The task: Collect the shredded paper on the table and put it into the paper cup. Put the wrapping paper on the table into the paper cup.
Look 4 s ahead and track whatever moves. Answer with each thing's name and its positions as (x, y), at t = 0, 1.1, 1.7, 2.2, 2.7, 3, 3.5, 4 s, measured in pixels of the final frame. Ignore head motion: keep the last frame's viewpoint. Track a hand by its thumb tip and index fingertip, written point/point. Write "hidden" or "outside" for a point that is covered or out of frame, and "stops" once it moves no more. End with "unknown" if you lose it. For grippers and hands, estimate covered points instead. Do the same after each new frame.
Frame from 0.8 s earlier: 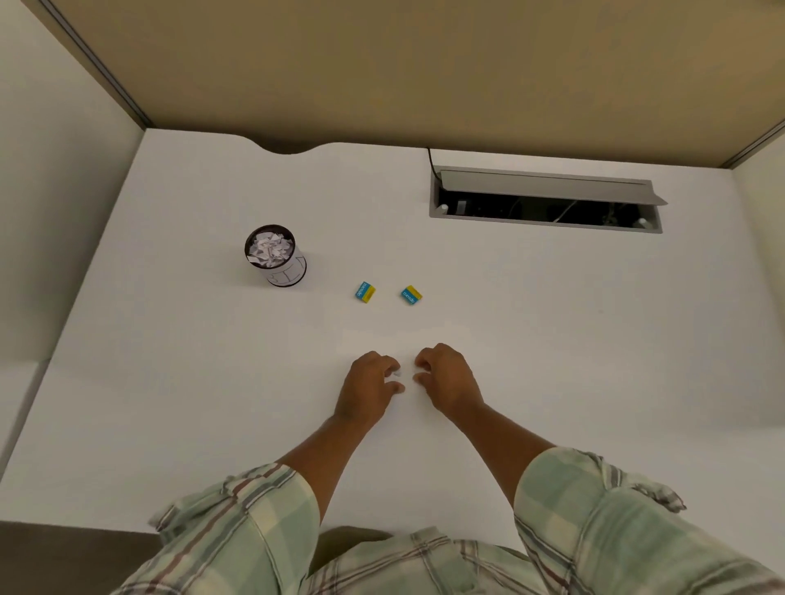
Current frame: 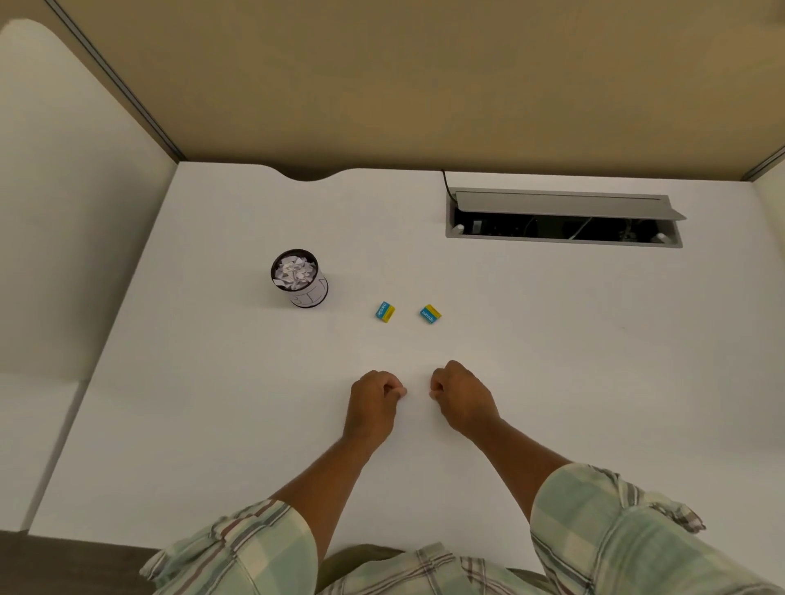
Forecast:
blue and yellow wrapper: (385, 312) (385, 312) (385, 312) (385, 312) (389, 311) (386, 314) (358, 320) (283, 260)
blue and yellow wrapper: (430, 314) (430, 314) (430, 314) (430, 314) (428, 311) (426, 321) (396, 320) (297, 256)
left hand: (398, 389)/(400, 391) (270, 266)/(267, 268) (277, 260)/(284, 259) (373, 293)/(370, 287) (391, 316)/(382, 312) (387, 321)/(383, 316) (351, 321)/(352, 318) (272, 262)/(273, 261)
right hand: (437, 388)/(438, 394) (301, 249)/(296, 247) (325, 245)/(328, 245) (438, 280)/(439, 286) (430, 314)/(435, 312) (430, 324)/(436, 318) (403, 319)/(396, 317) (305, 256)/(299, 257)

